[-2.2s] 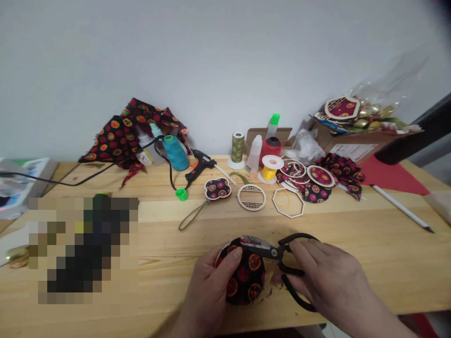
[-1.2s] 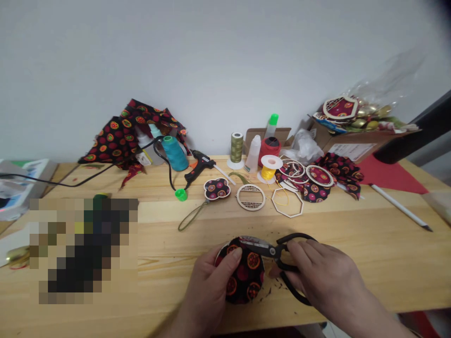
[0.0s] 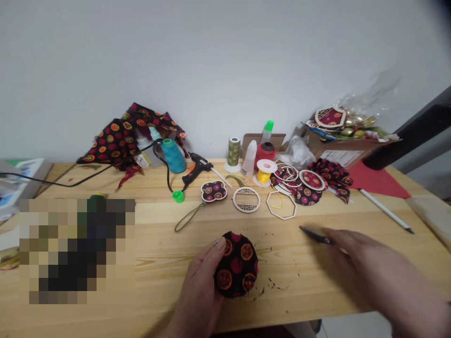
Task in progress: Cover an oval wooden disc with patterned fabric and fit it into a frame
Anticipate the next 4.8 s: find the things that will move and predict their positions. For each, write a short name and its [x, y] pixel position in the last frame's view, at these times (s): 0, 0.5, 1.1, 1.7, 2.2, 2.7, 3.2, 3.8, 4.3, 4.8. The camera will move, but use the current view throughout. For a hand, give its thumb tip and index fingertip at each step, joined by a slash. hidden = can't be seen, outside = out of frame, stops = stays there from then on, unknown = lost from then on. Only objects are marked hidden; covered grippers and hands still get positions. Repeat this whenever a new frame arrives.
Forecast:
disc covered with dark patterned fabric: [235, 265] [240, 268] [247, 274] [251, 284] [254, 273] [251, 266] [245, 257] stops
left hand: [228, 241]/[240, 242] [210, 236]/[236, 235] [244, 253]/[250, 247] [250, 257]/[250, 261] [232, 247]/[248, 254] [240, 249]/[249, 256] [252, 259]/[252, 255] [255, 262]/[253, 258] [252, 256]/[251, 254] [261, 270]/[258, 270]
right hand: [328, 248]/[320, 244] [254, 263]/[251, 264] [259, 265]/[254, 266] [254, 259]/[255, 266] [259, 247]/[261, 259] [257, 253]/[257, 260] [258, 254]/[260, 274] [256, 263]/[259, 276] [265, 244]/[268, 260] [264, 245]/[267, 260]

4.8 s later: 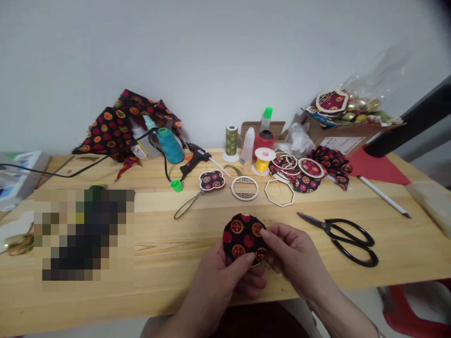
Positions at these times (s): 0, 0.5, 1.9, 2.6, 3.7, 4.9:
disc covered with dark patterned fabric: [245, 241] [245, 239] [248, 245] [249, 252] [237, 218] [237, 212]
left hand: [256, 252]/[254, 253] [256, 255]/[251, 252] [254, 254]/[253, 251] [248, 227]/[253, 226] [236, 199]/[241, 205] [231, 195]/[238, 200]
right hand: [260, 229]/[263, 243] [266, 227]/[265, 250] [257, 223]/[259, 234] [253, 227]/[256, 242] [236, 197]/[243, 208] [241, 193]/[248, 203]

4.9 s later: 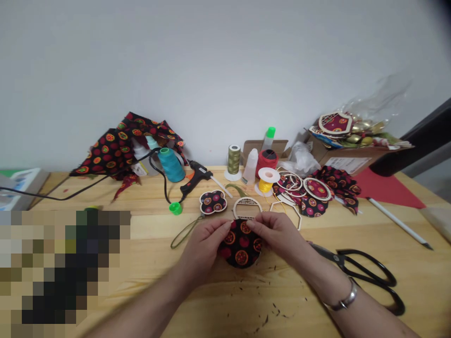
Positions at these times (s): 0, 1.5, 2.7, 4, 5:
disc covered with dark patterned fabric: [241, 243] [239, 223] [254, 251] [249, 242] [255, 265]
left hand: [235, 223]/[242, 228] [238, 228]/[241, 224] [251, 255]/[256, 250] [245, 244]/[251, 234] [251, 267]/[261, 256]
right hand: [246, 222]/[253, 232] [250, 214]/[254, 234] [244, 234]/[251, 206] [271, 203]/[270, 213] [257, 221]/[252, 220]

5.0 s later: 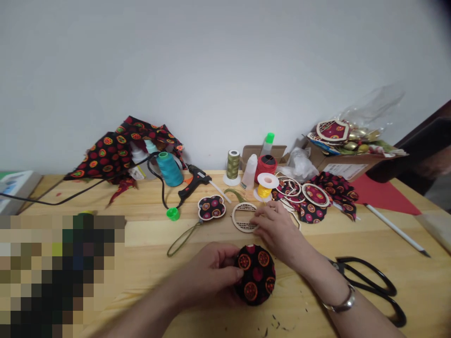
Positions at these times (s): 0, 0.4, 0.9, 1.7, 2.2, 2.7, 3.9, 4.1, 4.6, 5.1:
black-handled scissors: [349, 273] [349, 273] [349, 273] [349, 273] [349, 273] [349, 273] [387, 258] [393, 255] stops
disc covered with dark patterned fabric: [254, 274] [254, 274] [237, 231] [238, 228] [238, 229] [240, 231] [244, 235] [243, 235] [240, 232] [240, 231]
oval wooden lattice frame: [246, 217] [248, 216] [246, 215] [238, 225] [238, 226] [241, 229] [243, 233] [243, 234] [240, 229] [241, 227]
left hand: [251, 277]/[261, 265] [249, 276]/[261, 263] [237, 237]/[240, 226] [233, 243]/[239, 222] [233, 244]/[240, 224] [233, 247]/[241, 224] [233, 250]/[244, 227] [233, 253]/[246, 230] [234, 246]/[243, 226] [235, 244]/[242, 227]
right hand: [257, 227]/[251, 227] [257, 227]/[253, 227] [255, 229]/[251, 227] [249, 238]/[244, 237] [249, 239]/[243, 237] [268, 212]/[260, 213] unknown

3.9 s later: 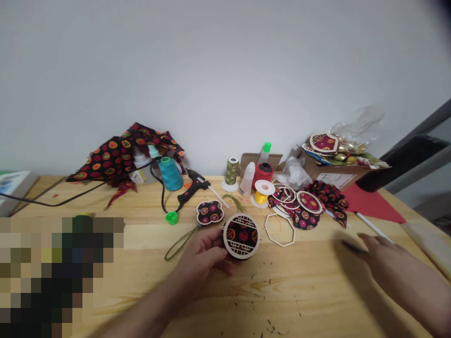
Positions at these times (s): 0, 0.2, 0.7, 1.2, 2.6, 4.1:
disc covered with dark patterned fabric: [241, 238] [241, 238] [238, 236] [238, 235] [241, 249] [241, 243]
oval wooden lattice frame: [241, 236] [241, 237] [238, 233] [239, 232] [268, 204] [241, 240]

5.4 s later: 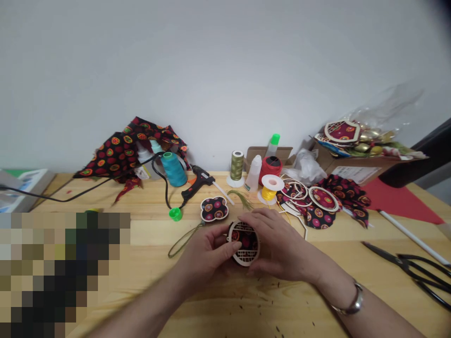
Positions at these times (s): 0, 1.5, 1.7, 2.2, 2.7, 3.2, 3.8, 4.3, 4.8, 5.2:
left hand: [243, 242]/[245, 226] [239, 237]/[244, 224] [240, 237]/[243, 224] [240, 238]/[244, 224] [240, 238]/[244, 225] [238, 237]/[243, 224] [234, 228]/[242, 229] [235, 227]/[243, 229] stops
right hand: [249, 272]/[239, 219] [258, 217]/[252, 229] [256, 221]/[253, 227] [256, 225]/[254, 226] [254, 222]/[254, 227] [254, 221]/[254, 227] [255, 215]/[249, 224] [240, 268]/[238, 210] [240, 267]/[240, 210] [241, 271]/[239, 211]

